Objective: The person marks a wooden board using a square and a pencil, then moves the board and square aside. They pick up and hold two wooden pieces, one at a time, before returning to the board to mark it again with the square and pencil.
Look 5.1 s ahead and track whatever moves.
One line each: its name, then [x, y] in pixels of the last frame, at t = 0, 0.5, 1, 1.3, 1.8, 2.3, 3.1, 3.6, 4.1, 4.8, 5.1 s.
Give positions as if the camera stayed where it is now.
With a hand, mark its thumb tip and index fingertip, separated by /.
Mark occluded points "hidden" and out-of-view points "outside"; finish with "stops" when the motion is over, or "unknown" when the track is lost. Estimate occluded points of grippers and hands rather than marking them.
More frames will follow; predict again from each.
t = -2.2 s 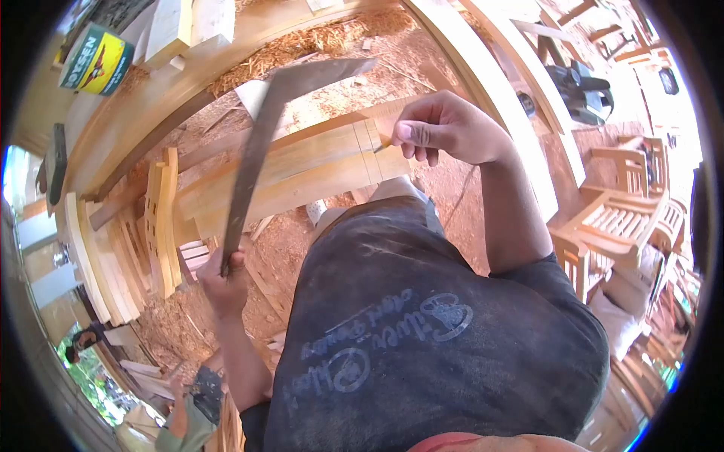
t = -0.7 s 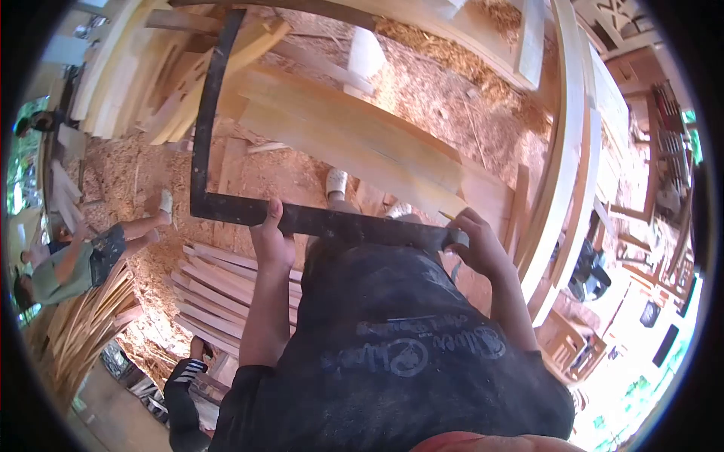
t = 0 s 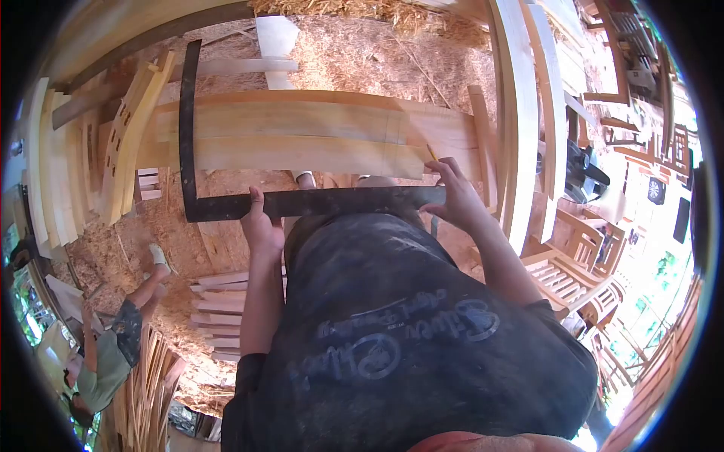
black metal carpenter's square: [226, 208] [223, 194] [232, 187] [232, 185] [233, 186] [235, 186] [227, 182] [225, 180] [233, 177] stops
yellow pencil: [433, 156] [433, 152] [438, 156] [443, 158] [448, 144] [442, 148] [403, 132] [389, 124] [384, 121] [176, 149] [181, 164]
left hand: [252, 187]/[260, 184] [255, 174]/[262, 177] [259, 167]/[265, 165] [258, 168]/[267, 165] [258, 165]/[269, 164] [259, 164]/[271, 162] [260, 165]/[267, 167] [254, 159]/[265, 159] stops
right hand: [423, 210]/[429, 164] [418, 204]/[427, 161] [424, 202]/[432, 166] [433, 193]/[441, 166] [434, 150]/[440, 146] [430, 153]/[439, 150] [384, 183]/[394, 146] [374, 186]/[385, 140] [376, 183]/[380, 139] [171, 146]/[177, 143] [174, 157]/[181, 157]

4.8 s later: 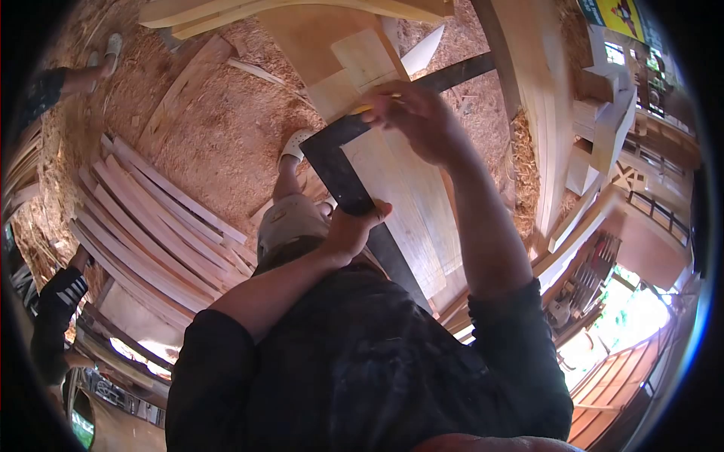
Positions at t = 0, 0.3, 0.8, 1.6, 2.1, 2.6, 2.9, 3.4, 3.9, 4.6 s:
black metal carpenter's square: [335, 172] [335, 171] [336, 172] [335, 171] [334, 172] [332, 170] [327, 166] [326, 163] stops
yellow pencil: [364, 108] [336, 117] [367, 83] [350, 99] [413, 154] [422, 157] stops
left hand: [388, 207]/[384, 207] [387, 206]/[384, 206] [387, 207]/[382, 203] [388, 206]/[385, 207] [387, 207]/[382, 200] [389, 206]/[380, 190] [384, 203]/[373, 183] stops
right hand: [374, 104]/[366, 99] [344, 103]/[340, 106] [375, 91]/[374, 84] [351, 107]/[346, 99] [397, 197]/[405, 175] [401, 206]/[412, 176] stops

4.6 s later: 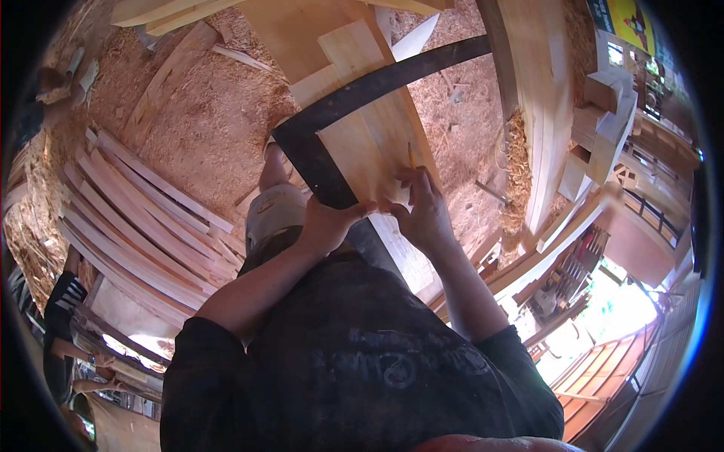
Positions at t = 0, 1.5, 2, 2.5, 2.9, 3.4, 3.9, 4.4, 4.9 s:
black metal carpenter's square: [310, 158] [312, 159] [312, 158] [312, 159] [314, 158] [313, 156] [312, 159] [386, 201] [497, 268]
yellow pencil: [411, 155] [356, 76] [330, 87] [327, 86] [326, 85] [310, 95] [376, 174] [427, 240] hidden
left hand: [373, 208]/[361, 182] [371, 203]/[360, 189] [373, 205]/[362, 192] [373, 206]/[364, 196] [373, 204]/[364, 194] [372, 206]/[365, 200] [371, 203]/[365, 194] [406, 242]/[400, 230] [492, 440]/[486, 422]
right hand: [388, 207]/[401, 178] [361, 69]/[353, 65] [331, 91]/[330, 81] [295, 108]/[298, 99] [315, 95]/[313, 89] [302, 100]/[304, 95] [297, 103]/[298, 97] [386, 287]/[414, 244] [444, 301]/[446, 296]

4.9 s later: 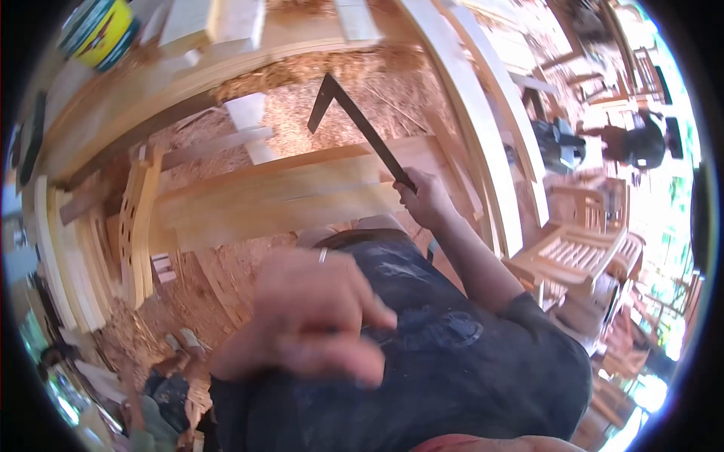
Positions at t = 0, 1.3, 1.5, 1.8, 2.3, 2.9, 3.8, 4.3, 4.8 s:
black metal carpenter's square: [356, 116] [411, 138] stops
yellow pencil: hidden [372, 157] [379, 160] [379, 171] hidden hidden hidden hidden [529, 94]
yellowish wooden board with pencil lines: [292, 216] [273, 220] [271, 219] [280, 221] [269, 22] outside outside stops
pale pinkish wooden board: [507, 96] [507, 96] [507, 96] [507, 96] [507, 96] [507, 96] [512, 87] [506, 84] [417, 37]
left hand: [390, 373]/[345, 332] [191, 236]/[174, 236] [193, 234]/[178, 236] [184, 238]/[180, 237] [243, 169]/[236, 147] [268, 184]/[260, 184] [273, 181]/[262, 174] [277, 174]/[266, 173] [273, 186]/[264, 174]
right hand: [401, 187]/[400, 181] [358, 222]/[367, 163] [362, 219]/[372, 166] [382, 218]/[379, 181] [367, 177]/[387, 135] [349, 24]/[381, 30] [507, 114]/[527, 102] [514, 117]/[526, 106] [486, 125]/[512, 103]

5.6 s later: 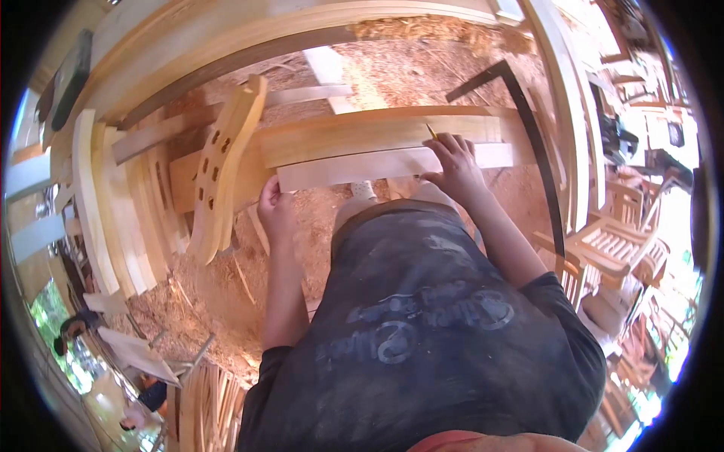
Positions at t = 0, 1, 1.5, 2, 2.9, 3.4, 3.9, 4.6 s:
black metal carpenter's square: [526, 111] [526, 111] [526, 111] [526, 111] [520, 99] [540, 105] [598, 197] [538, 213]
yellow pencil: [432, 133] [512, 130] hidden hidden hidden hidden hidden [541, 198]
pale pinkish wooden board: [379, 165] [401, 160] [419, 155] [447, 153] [410, 164] stops
left hand: [290, 189]/[277, 174] [294, 192]/[263, 149] [319, 189]/[285, 144] [430, 173]/[439, 122] [437, 169]/[448, 121] [442, 171]/[447, 120] [457, 192]/[462, 158] [422, 237]/[424, 210]
right hand: [427, 175]/[428, 144] [488, 168]/[504, 136] [503, 167]/[519, 133] [500, 170]/[518, 138] [528, 136]/[532, 128] [549, 141]/[551, 144] [576, 217]/[575, 216] [516, 224]/[522, 213]

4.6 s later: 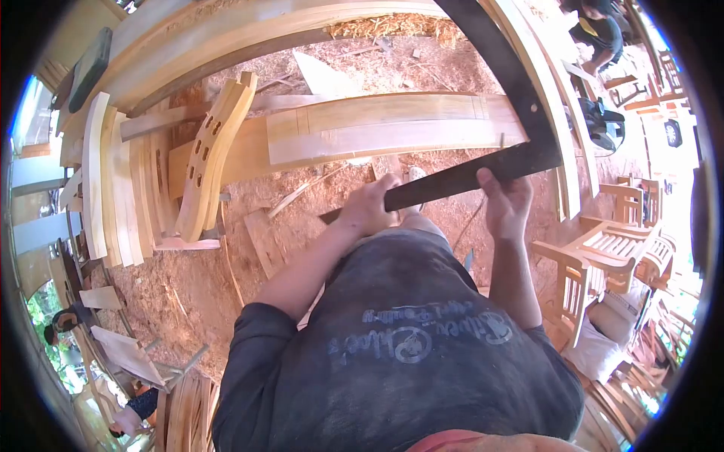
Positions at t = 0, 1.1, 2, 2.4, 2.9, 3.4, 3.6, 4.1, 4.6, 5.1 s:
black metal carpenter's square: [507, 165] [444, 176] [428, 165] [445, 164] [445, 165] [448, 165] [425, 159] [423, 160] [445, 158] [445, 157]
left hand: [395, 211]/[395, 183] [367, 193]/[370, 175] [356, 168]/[361, 156] [359, 166]/[373, 142] [369, 160]/[369, 140] [377, 176]/[382, 136] [366, 155]/[376, 136] [367, 163]/[376, 137] [368, 172]/[383, 130] [355, 166]/[376, 131]
right hand: [481, 172]/[486, 161] [486, 172]/[484, 176] [481, 163]/[483, 170] [480, 162]/[479, 167] [485, 160]/[485, 161] [484, 163]/[483, 172] [478, 152]/[485, 165] stops

